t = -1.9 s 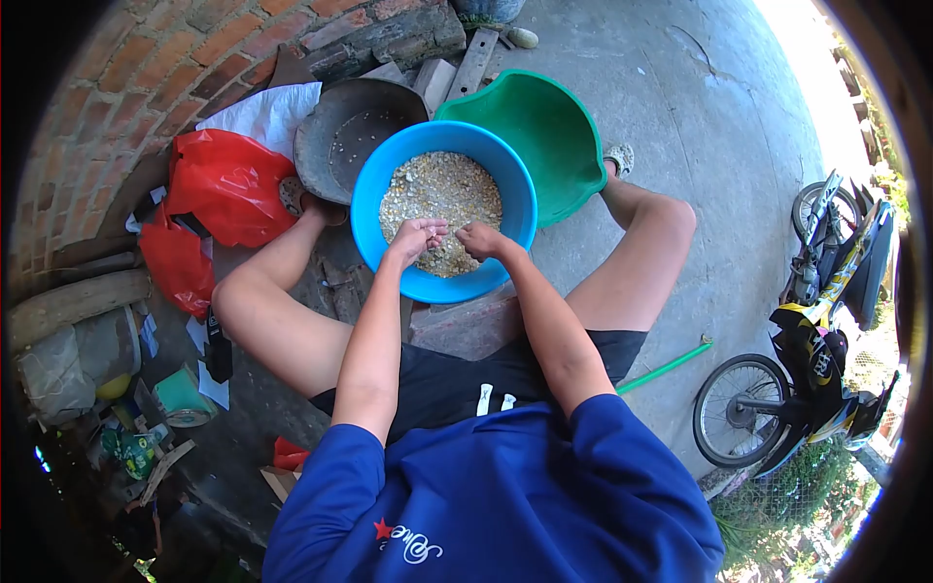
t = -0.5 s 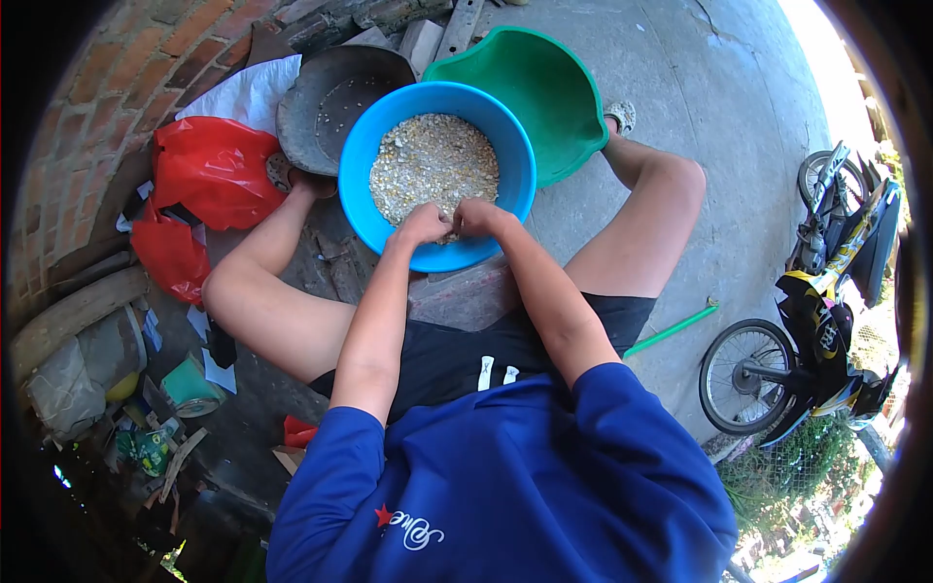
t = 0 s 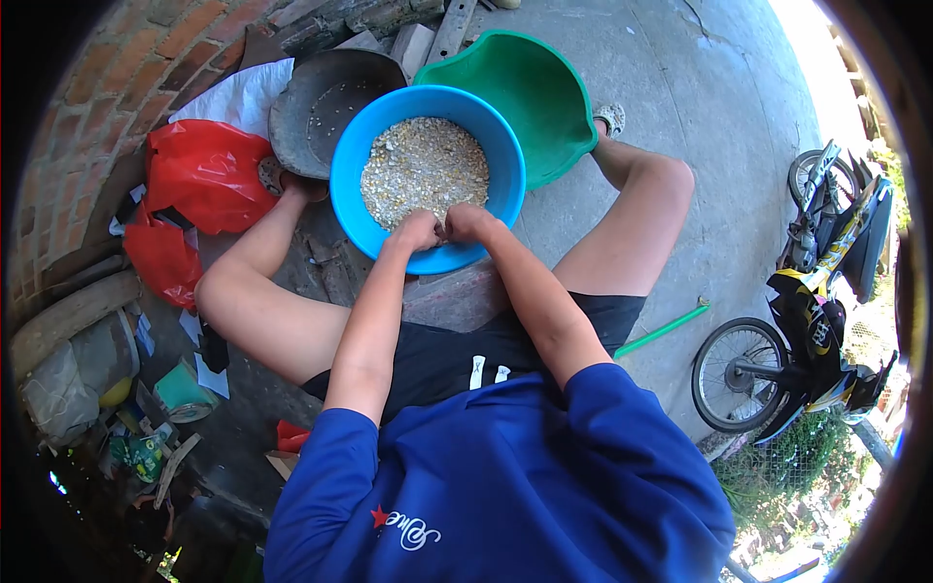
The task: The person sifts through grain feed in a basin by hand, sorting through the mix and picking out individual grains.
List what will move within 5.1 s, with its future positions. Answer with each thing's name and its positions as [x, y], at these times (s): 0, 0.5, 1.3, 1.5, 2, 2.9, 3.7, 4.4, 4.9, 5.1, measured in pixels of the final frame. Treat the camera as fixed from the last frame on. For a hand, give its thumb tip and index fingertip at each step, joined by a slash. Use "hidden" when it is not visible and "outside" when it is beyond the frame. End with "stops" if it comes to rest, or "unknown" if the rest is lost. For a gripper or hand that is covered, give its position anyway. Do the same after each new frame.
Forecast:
left hand: [436, 242]/[439, 238] [440, 240]/[443, 235] [417, 190]/[415, 200] [417, 180]/[412, 195] [388, 166]/[395, 185] [396, 189]/[402, 177] [423, 210]/[420, 210] [417, 224]/[411, 223] [421, 230]/[415, 228] [423, 232]/[417, 231]
right hand: [455, 235]/[451, 233] [460, 231]/[452, 230] [459, 241]/[457, 235] [459, 249]/[459, 236] [448, 245]/[455, 242] [450, 232]/[442, 230] [459, 232]/[456, 231] [457, 234]/[459, 232] [435, 199]/[448, 218] [449, 191]/[453, 206]

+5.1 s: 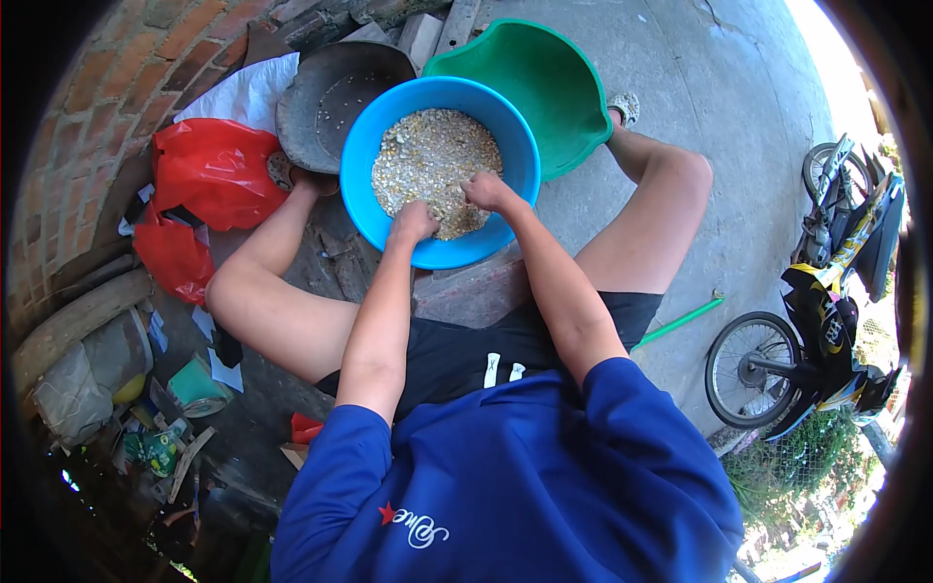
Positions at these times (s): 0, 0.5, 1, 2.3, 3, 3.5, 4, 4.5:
left hand: [436, 226]/[430, 225] [414, 179]/[416, 186] [396, 173]/[404, 166] [411, 190]/[406, 188] [391, 155]/[396, 174] [407, 182]/[419, 184] [401, 176]/[406, 169] [396, 173]/[403, 175]
right hand: [462, 184]/[466, 200] [459, 192]/[455, 195] [453, 204]/[449, 200] [463, 179]/[461, 187] [465, 205]/[461, 204] [466, 206]/[463, 204] [468, 207]/[463, 202] [461, 200]/[466, 199]

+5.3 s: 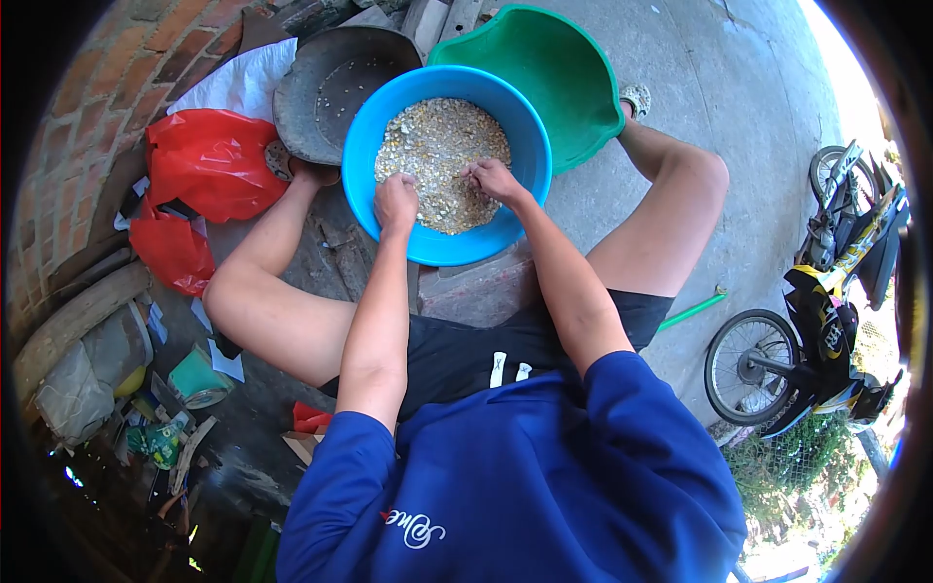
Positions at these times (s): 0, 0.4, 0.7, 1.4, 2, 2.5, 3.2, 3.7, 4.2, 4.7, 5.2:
left hand: [409, 185]/[410, 180] [411, 190]/[411, 184] [414, 186]/[412, 187] [417, 168]/[422, 176] [431, 165]/[431, 160] [468, 158]/[467, 151] [477, 158]/[469, 155] [451, 131]/[450, 143] [413, 150]/[418, 143] [408, 148]/[411, 149] [426, 155]/[419, 151]
right hand: [468, 163]/[461, 177] [462, 171]/[467, 179] [469, 184]/[478, 188] [484, 164]/[485, 157] [479, 159]/[476, 155] [478, 161]/[478, 156] [480, 151]/[486, 155] [488, 139]/[489, 151] [480, 144]/[465, 146] [462, 161]/[460, 158] [468, 153]/[471, 158]

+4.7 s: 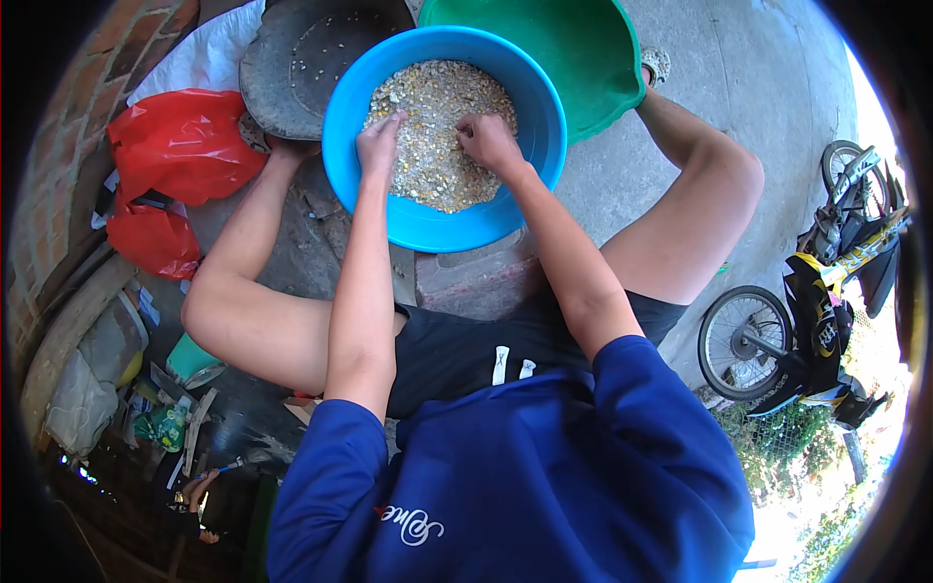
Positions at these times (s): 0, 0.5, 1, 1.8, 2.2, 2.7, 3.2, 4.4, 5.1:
left hand: [398, 119]/[402, 119] [420, 128]/[412, 123] [407, 115]/[412, 117] [378, 126]/[383, 121] [406, 134]/[403, 132] [414, 161]/[408, 151] [419, 157]/[411, 150] [394, 130]/[395, 137] [386, 118]/[398, 93]
right hand: [462, 134]/[459, 129] [470, 126]/[473, 129] [480, 120]/[481, 129] [482, 117]/[464, 116] [468, 130]/[472, 122] [471, 130]/[478, 122] [474, 134]/[483, 122] [487, 112]/[484, 117] [474, 95]/[447, 91]

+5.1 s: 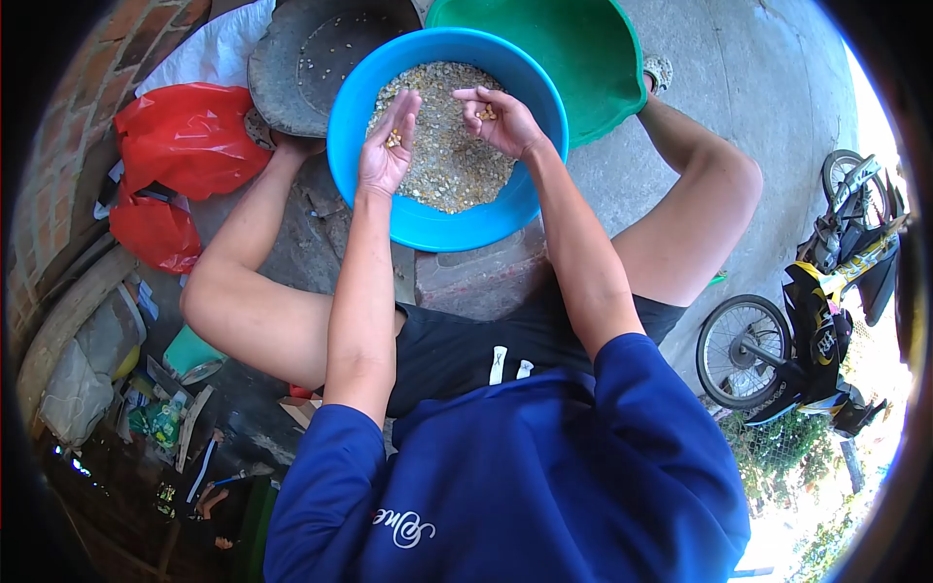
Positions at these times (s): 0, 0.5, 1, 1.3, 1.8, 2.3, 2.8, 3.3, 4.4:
left hand: [391, 116]/[403, 91] [403, 138]/[416, 96] [402, 128]/[420, 110] [403, 128]/[422, 101] [376, 117]/[403, 87] [388, 118]/[408, 102] [407, 152]/[407, 152] [411, 168]/[406, 162] [393, 130]/[381, 152]
right hand: [478, 95]/[452, 91] [487, 107]/[451, 92] [475, 108]/[447, 103] [475, 87]/[450, 97] [441, 138]/[445, 148] [447, 164]/[445, 157] [451, 138]/[454, 154] [452, 141]/[436, 148] [430, 148]/[438, 165]

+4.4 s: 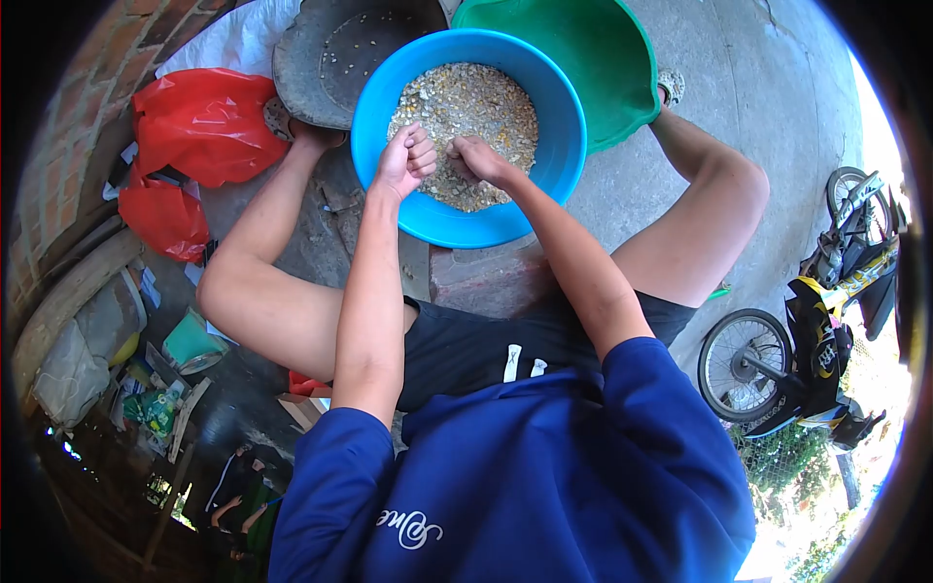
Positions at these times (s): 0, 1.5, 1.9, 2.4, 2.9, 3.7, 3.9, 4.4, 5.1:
left hand: [418, 125]/[406, 145] [435, 146]/[435, 142] [439, 153]/[438, 148] [440, 155]/[436, 147] [442, 150]/[437, 148] [439, 136]/[455, 123] [447, 139]/[464, 130] [472, 136]/[474, 134] [427, 129]/[430, 122]
right hand: [452, 146]/[459, 163] [517, 143]/[509, 139] [519, 144]/[510, 140] [508, 147]/[515, 150] [508, 119]/[525, 126] [512, 138]/[502, 132] [511, 137]/[501, 131] [502, 137]/[504, 135] [478, 100]/[494, 117]

